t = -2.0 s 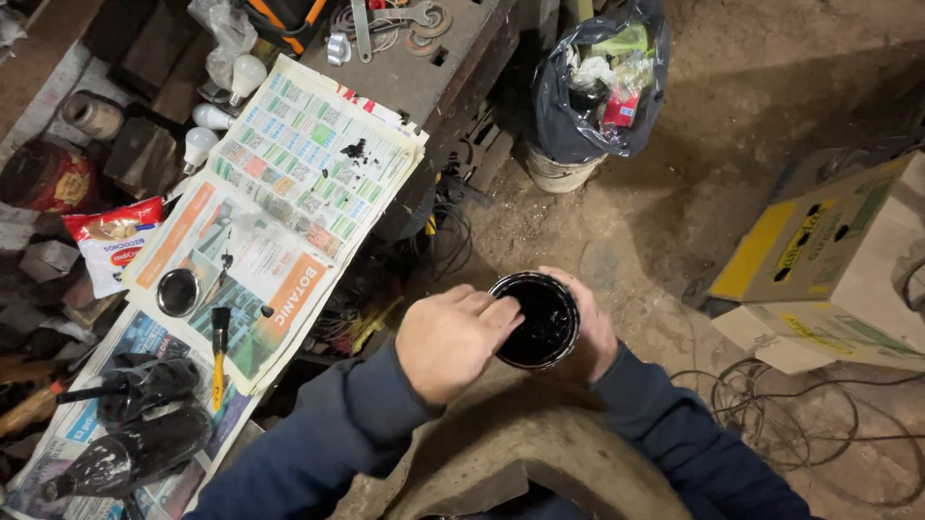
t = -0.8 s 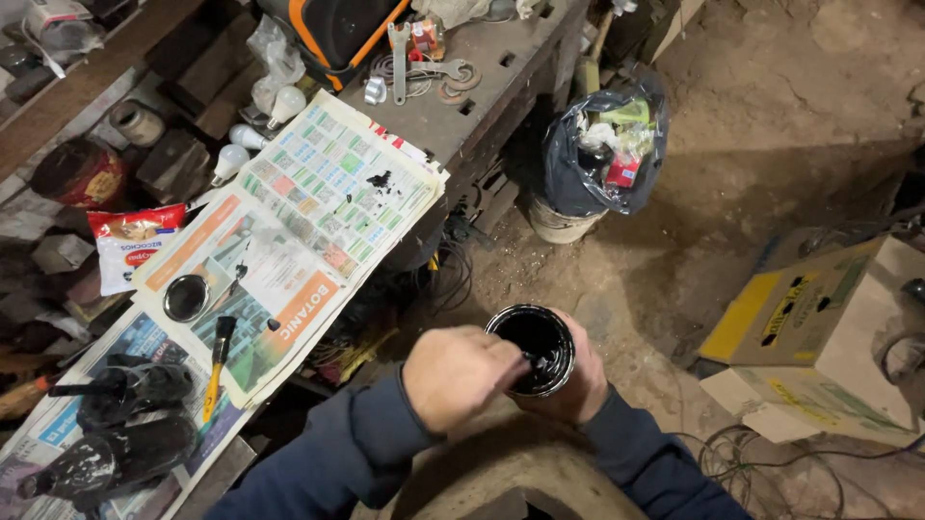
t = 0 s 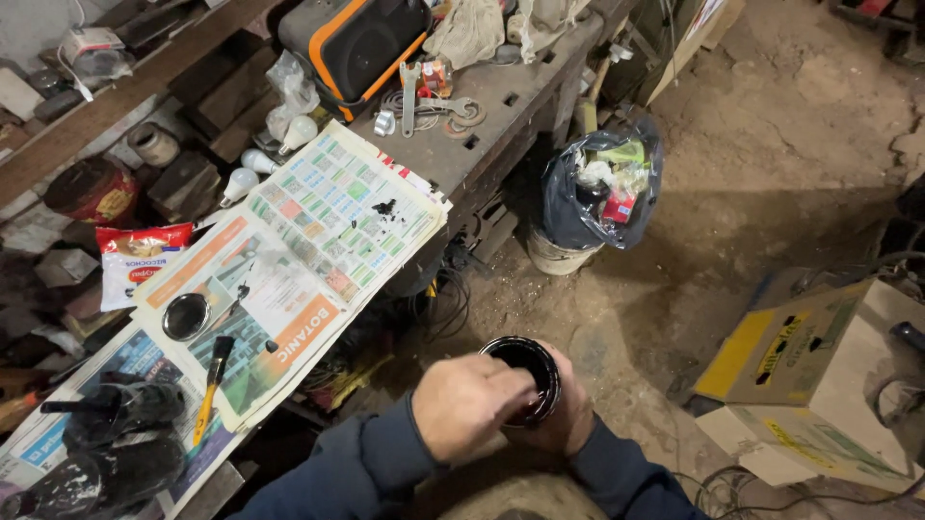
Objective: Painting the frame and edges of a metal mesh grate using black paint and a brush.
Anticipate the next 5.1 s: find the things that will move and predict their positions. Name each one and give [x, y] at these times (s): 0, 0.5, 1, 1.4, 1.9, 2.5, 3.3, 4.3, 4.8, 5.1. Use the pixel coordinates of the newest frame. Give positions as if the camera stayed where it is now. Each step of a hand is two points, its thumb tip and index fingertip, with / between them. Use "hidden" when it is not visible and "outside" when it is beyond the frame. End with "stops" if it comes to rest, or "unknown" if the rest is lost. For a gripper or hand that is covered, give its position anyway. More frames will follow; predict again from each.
left hand: [526, 398]/[514, 389] [519, 406]/[513, 396] [521, 419]/[520, 411] [521, 413]/[511, 404] [528, 417]/[520, 407] [527, 410]/[520, 402] [517, 400]/[502, 393] [527, 415]/[516, 405] [520, 406]/[511, 396] [517, 410]/[514, 396]
right hand: [499, 416]/[541, 344] [500, 420]/[540, 345] [504, 420]/[541, 346] [500, 426]/[538, 349] [500, 424]/[525, 350] [499, 419]/[536, 344] [494, 420]/[513, 352] [494, 419]/[534, 349] stops

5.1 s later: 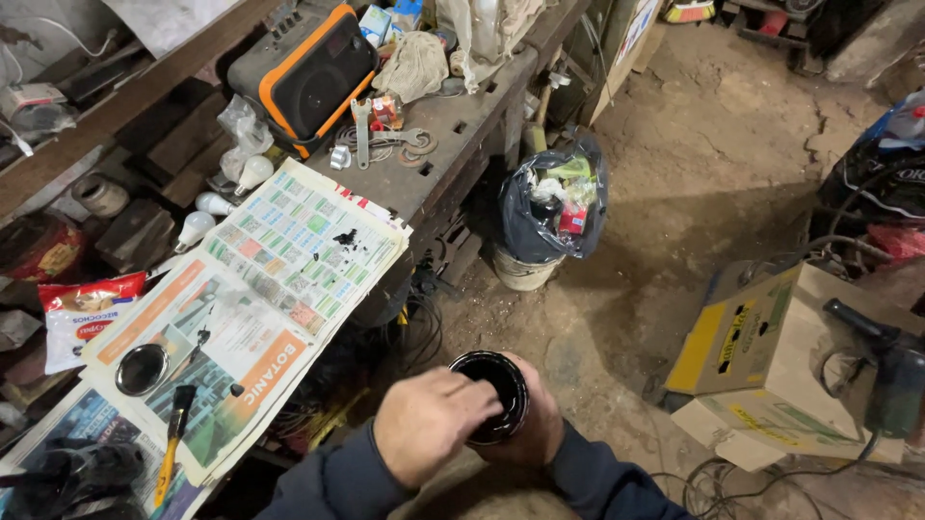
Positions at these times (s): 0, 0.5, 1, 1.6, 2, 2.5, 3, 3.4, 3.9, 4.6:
open can of black paint: [488, 397] [490, 396] [492, 393] [488, 398] [485, 400] [482, 396] [485, 394] [498, 380] [465, 387] [421, 423]
left hand: [486, 414]/[482, 401] [491, 421]/[479, 412] [494, 425]/[484, 416] [451, 417]/[460, 397] [458, 405]/[462, 385] [476, 418]/[475, 402] [475, 394]/[471, 382] [467, 400]/[467, 390] [449, 422]/[452, 410] [391, 467]/[389, 455]
right hand: [465, 431]/[502, 355] [467, 432]/[503, 358] [472, 428]/[491, 359] [471, 432]/[504, 358] [468, 433]/[506, 354] [484, 391]/[506, 356] [488, 385]/[498, 351] [487, 385]/[469, 360] [455, 434]/[451, 350] [412, 464]/[403, 388]

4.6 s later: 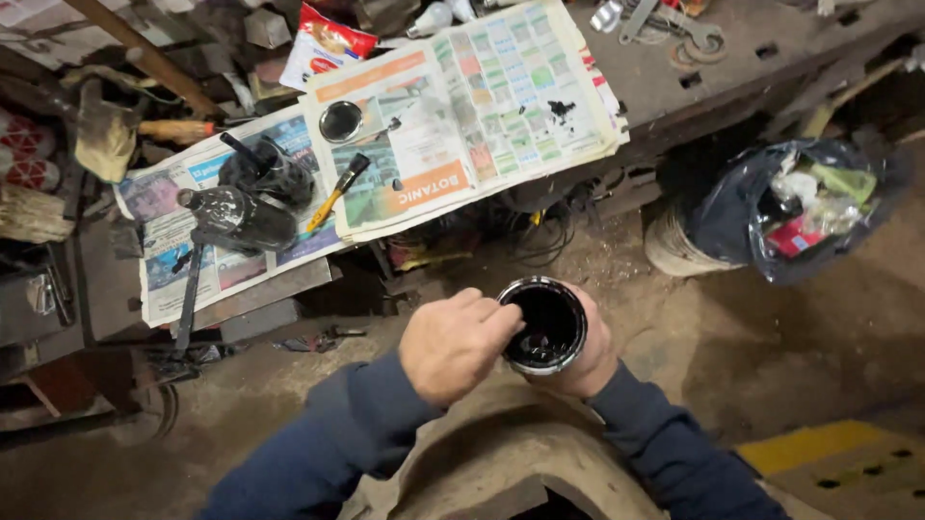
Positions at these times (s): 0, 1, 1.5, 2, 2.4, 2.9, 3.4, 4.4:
open can of black paint: [543, 326] [433, 326] [427, 326] [435, 307] [435, 314] [435, 310] [441, 311] [443, 319]
left hand: [513, 346]/[517, 335] [385, 352]/[389, 336] [403, 353]/[401, 341] [408, 330]/[402, 322] [412, 334]/[411, 321] [401, 335]/[401, 323] [405, 334]/[408, 322] [412, 356]/[410, 347]
right hand: [512, 351]/[550, 287] [418, 356]/[442, 286] [421, 355]/[419, 287] [427, 335]/[432, 263] [428, 338]/[427, 270] [428, 343]/[431, 269] [430, 345]/[440, 268] [434, 346]/[445, 271]

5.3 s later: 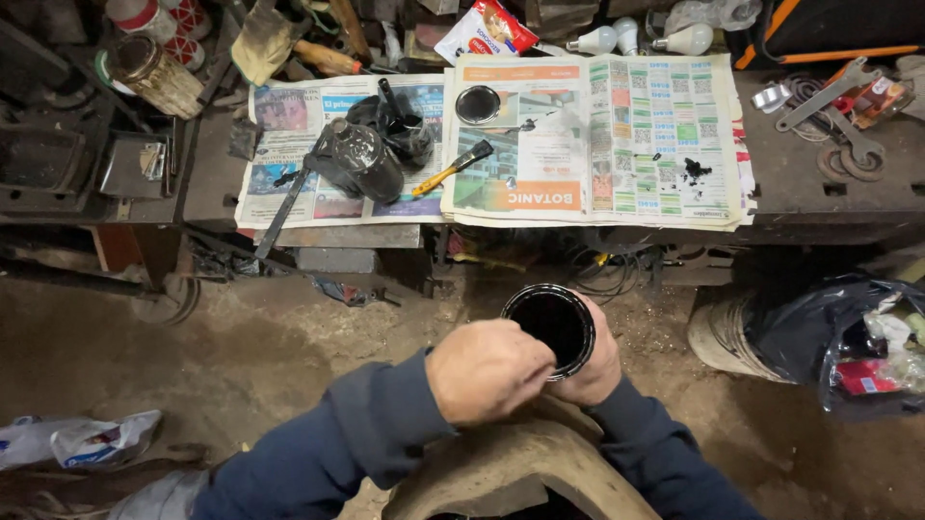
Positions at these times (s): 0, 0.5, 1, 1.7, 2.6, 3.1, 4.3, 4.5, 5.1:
open can of black paint: [549, 332] [547, 336] [552, 331] [548, 334] [551, 336] [550, 337] [555, 335] [562, 321] [601, 297]
paint-coated stirring stick: hidden hidden hidden hidden hidden hidden hidden [539, 345] [546, 282]
left hand: [544, 370]/[537, 366] [525, 358]/[531, 339] [529, 362]/[529, 351] [528, 363]/[527, 353] [521, 350]/[525, 335] [533, 366]/[543, 350] [518, 363]/[526, 351] [521, 352]/[526, 339] [455, 298]/[463, 280]
right hand: [526, 358]/[565, 297] [525, 360]/[565, 296] [526, 357]/[574, 294] [526, 358]/[568, 294] [529, 357]/[573, 294] [529, 360]/[571, 295] [534, 355]/[575, 295] [535, 349]/[586, 285] [562, 334]/[633, 267]

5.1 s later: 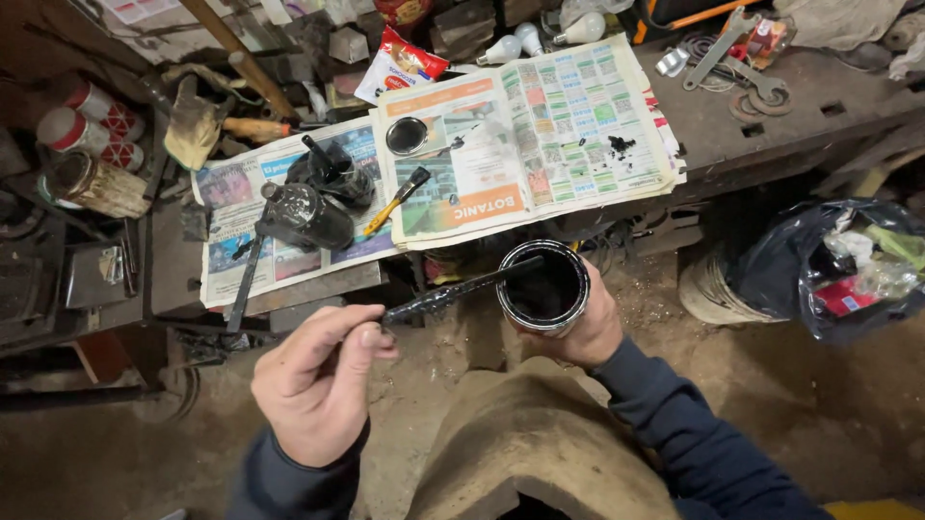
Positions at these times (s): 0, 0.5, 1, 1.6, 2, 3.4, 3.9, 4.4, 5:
open can of black paint: [543, 287] [556, 287] [579, 300] [598, 328] [775, 411] outside outside outside hidden
paint-coated stirring stick: [460, 289] [469, 286] [577, 329] [572, 351] [725, 413] outside outside outside hidden
yellow-handled paintbrush: [396, 201] [396, 201] [396, 201] [390, 188] [554, 177] outside outside outside outside
left hand: [376, 326]/[380, 307] [375, 315]/[377, 293] [538, 342]/[551, 305] [447, 226]/[457, 216] [521, 232]/[533, 211] outside unknown
right hand: [519, 332]/[563, 252] [528, 329]/[575, 250] [544, 347]/[571, 287] [608, 347]/[621, 309] [699, 411]/[802, 408] outside outside outside unknown

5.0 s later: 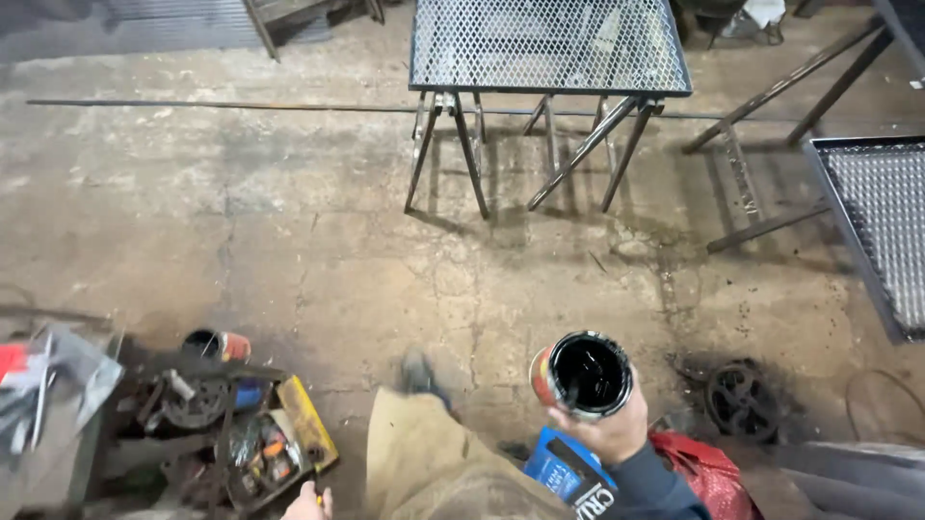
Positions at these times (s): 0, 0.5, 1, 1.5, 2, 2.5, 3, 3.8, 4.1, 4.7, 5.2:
open can of black paint: [584, 376] [551, 131] [549, 2] [530, 10] stops
yellow-handled paintbrush: [319, 500] [301, 274] [338, 90] outside outside outside outside outside outside outside outside
left hand: [329, 483]/[312, 472] [309, 291]/[300, 290] [322, 131]/[319, 136] outside outside outside outside [434, 2]/[441, 10] [408, 5]/[404, 6] [410, 42]/[406, 43] [410, 34]/[406, 35]
right hand: [553, 414]/[596, 356] [521, 171]/[553, 138] [531, 36]/outside [520, 33]/[539, 12] [563, 60]/[584, 32] [585, 59]/[601, 42] [585, 60]/[599, 45] [580, 51]/[589, 36] [569, 52]/[578, 37] [565, 62]/[577, 47] [564, 64]/[575, 50]

